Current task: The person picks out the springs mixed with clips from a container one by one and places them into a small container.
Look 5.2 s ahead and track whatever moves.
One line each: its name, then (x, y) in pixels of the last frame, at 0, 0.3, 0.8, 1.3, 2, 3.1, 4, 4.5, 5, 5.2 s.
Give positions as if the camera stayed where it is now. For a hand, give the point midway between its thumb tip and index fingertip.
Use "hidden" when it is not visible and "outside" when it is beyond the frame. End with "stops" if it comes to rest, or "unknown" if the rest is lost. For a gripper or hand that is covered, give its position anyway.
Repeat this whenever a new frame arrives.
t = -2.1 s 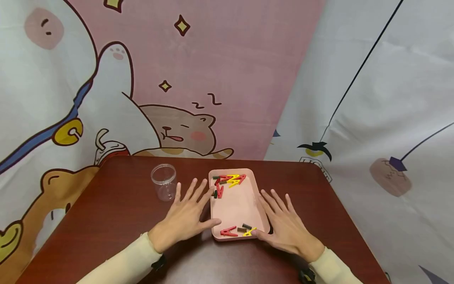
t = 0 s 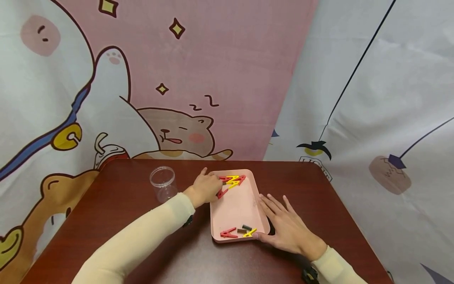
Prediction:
dark green spring: hidden hidden hidden (216, 189) (209, 191) (194, 183) (175, 173) (164, 172) (163, 172) (166, 177)
left hand: (223, 197) (223, 197) (223, 196) (223, 193) (216, 193) (201, 184) (180, 175) (170, 174) (167, 174) (169, 170)

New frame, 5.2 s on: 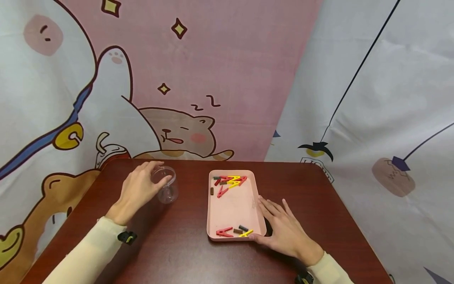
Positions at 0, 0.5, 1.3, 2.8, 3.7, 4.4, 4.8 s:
dark green spring: (168, 177) (176, 190) stops
dark green spring: (243, 228) (243, 228) (243, 228) (243, 228) (245, 226) (240, 218) (240, 216)
left hand: (170, 171) (172, 170) (205, 184) (248, 220) (251, 231) (245, 221) (246, 221)

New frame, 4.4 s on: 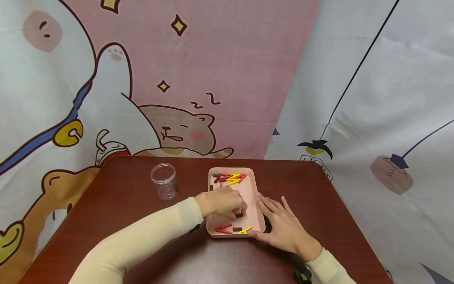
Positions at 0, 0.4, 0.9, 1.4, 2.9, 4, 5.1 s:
dark green spring: (239, 215) (240, 214) (239, 210) (233, 204) (202, 189) (177, 173) (164, 169)
left hand: (244, 219) (245, 218) (244, 215) (238, 208) (207, 191) (182, 176) (168, 173)

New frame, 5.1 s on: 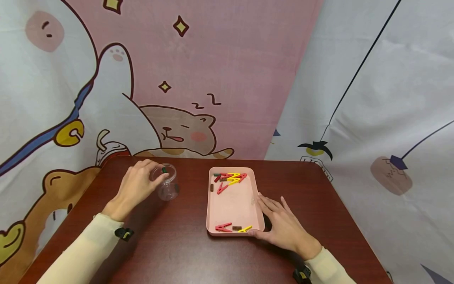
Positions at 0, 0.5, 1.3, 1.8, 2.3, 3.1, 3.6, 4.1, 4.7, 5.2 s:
dark green spring: (165, 170) (164, 187) stops
left hand: (169, 173) (170, 171) (170, 171) (178, 171) (194, 180) (219, 193) (228, 201) (235, 207) (241, 217) (243, 227)

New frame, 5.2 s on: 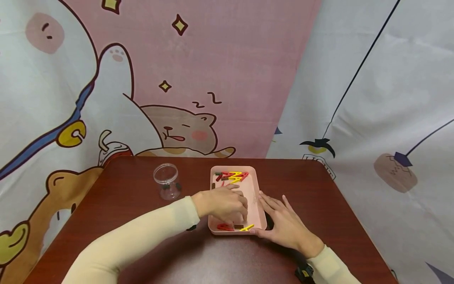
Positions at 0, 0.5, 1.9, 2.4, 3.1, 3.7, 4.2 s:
brown spring: (238, 226) (239, 226) (237, 220) (232, 214) (225, 209) (220, 204) (213, 199)
left hand: (244, 226) (245, 227) (242, 221) (237, 216) (229, 211) (225, 207) (218, 201)

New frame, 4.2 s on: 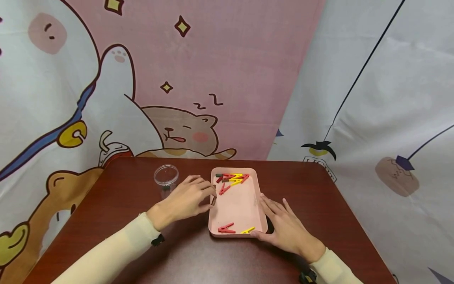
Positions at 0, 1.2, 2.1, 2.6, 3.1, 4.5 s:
brown spring: (214, 201) (201, 185) (173, 172) (167, 171) (166, 171) (171, 193)
left hand: (218, 203) (205, 186) (178, 174) (172, 173) (170, 174) (176, 170)

